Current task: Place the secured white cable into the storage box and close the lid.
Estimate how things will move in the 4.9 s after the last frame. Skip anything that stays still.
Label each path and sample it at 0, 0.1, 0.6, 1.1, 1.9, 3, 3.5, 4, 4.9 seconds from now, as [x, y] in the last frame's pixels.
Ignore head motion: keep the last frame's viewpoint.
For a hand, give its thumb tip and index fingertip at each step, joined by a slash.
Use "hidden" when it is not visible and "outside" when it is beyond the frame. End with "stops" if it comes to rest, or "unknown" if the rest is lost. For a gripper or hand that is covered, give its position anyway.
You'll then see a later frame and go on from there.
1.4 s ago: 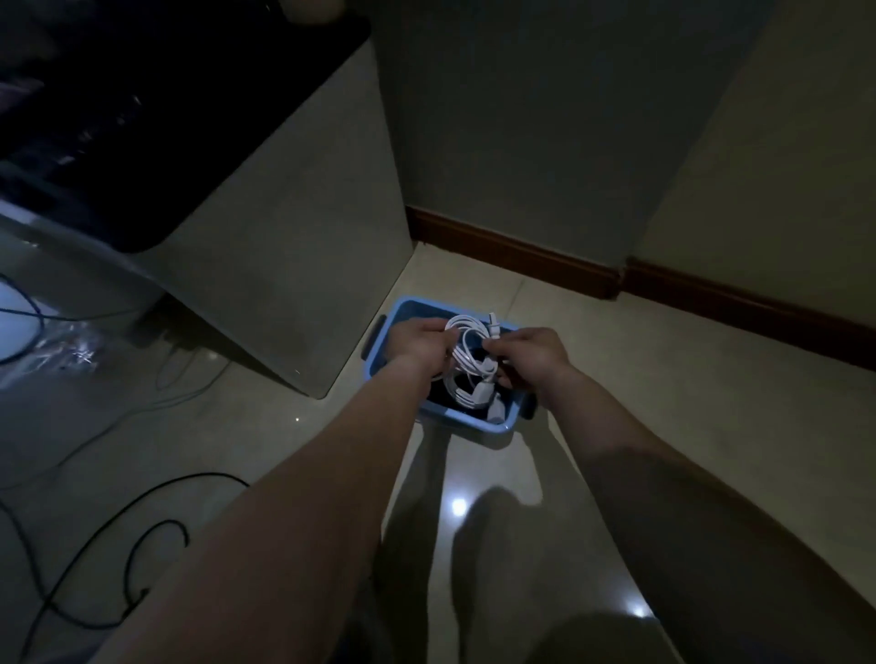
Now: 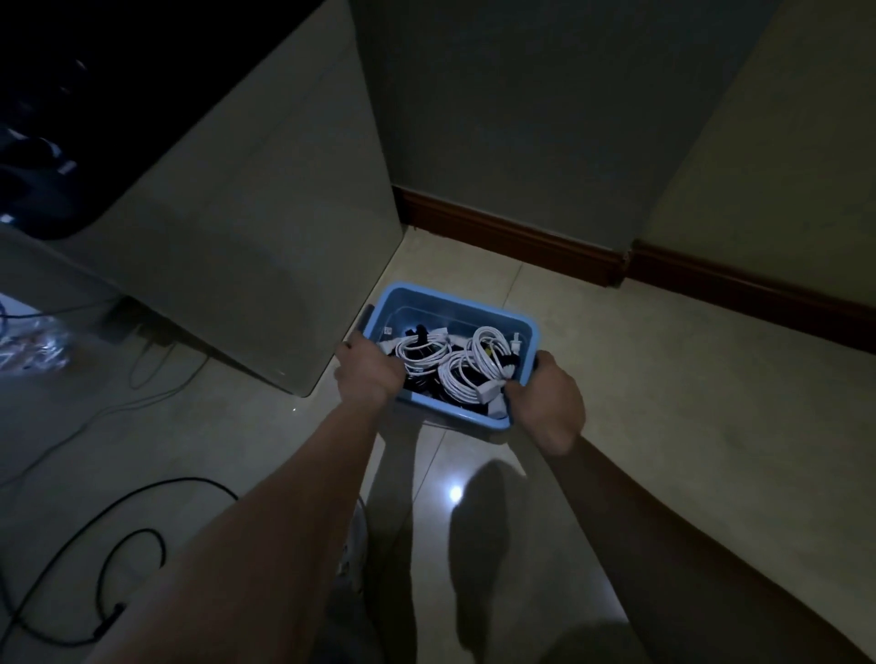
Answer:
blue plastic storage box: [450, 359] [449, 357] [588, 369] [648, 430] [645, 441] stops
white box lid with gray handle: hidden hidden [427, 371] [427, 371] [446, 376] [598, 355] [619, 421] stops
coiled white cable: [490, 353] [490, 350] [639, 366] [700, 428] [695, 428] hidden hidden hidden hidden
left hand: [390, 358]/[364, 341] [383, 353]/[363, 345] [485, 368]/[480, 343] [548, 427]/[542, 402] [408, 400]/[377, 380] [525, 347]/[522, 319] [567, 413]/[561, 380] [564, 396]/[555, 366] [570, 394]/[559, 355]
right hand: [512, 379]/[526, 368] [515, 374]/[525, 364] [684, 398]/[688, 387] [730, 475]/[754, 461] [462, 399]/[518, 376] [734, 403]/[742, 383] [756, 470]/[767, 454] [749, 472]/[761, 467] [745, 462]/[760, 452]

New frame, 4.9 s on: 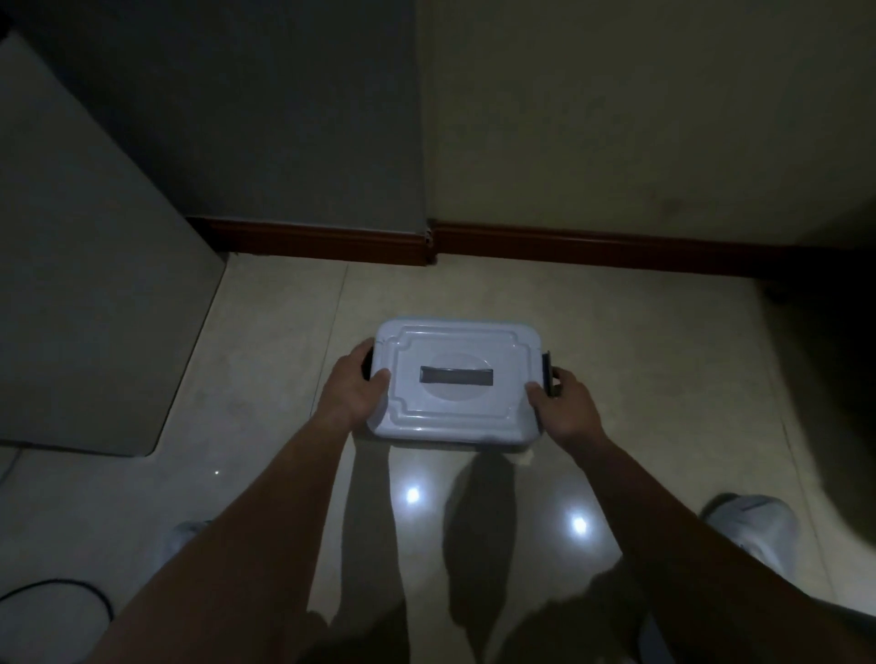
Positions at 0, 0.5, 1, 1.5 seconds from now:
blue plastic storage box: [457, 389] [457, 389] [457, 389] [348, 343]
white box lid with gray handle: [457, 379] [457, 374] [452, 375] [343, 331]
left hand: [387, 369]/[375, 338] [388, 364]/[361, 364] [393, 372]/[371, 356] [376, 373]/[335, 316]
right hand: [528, 380]/[544, 369] [529, 376]/[544, 380] [520, 381]/[531, 365] [374, 372]/[398, 335]

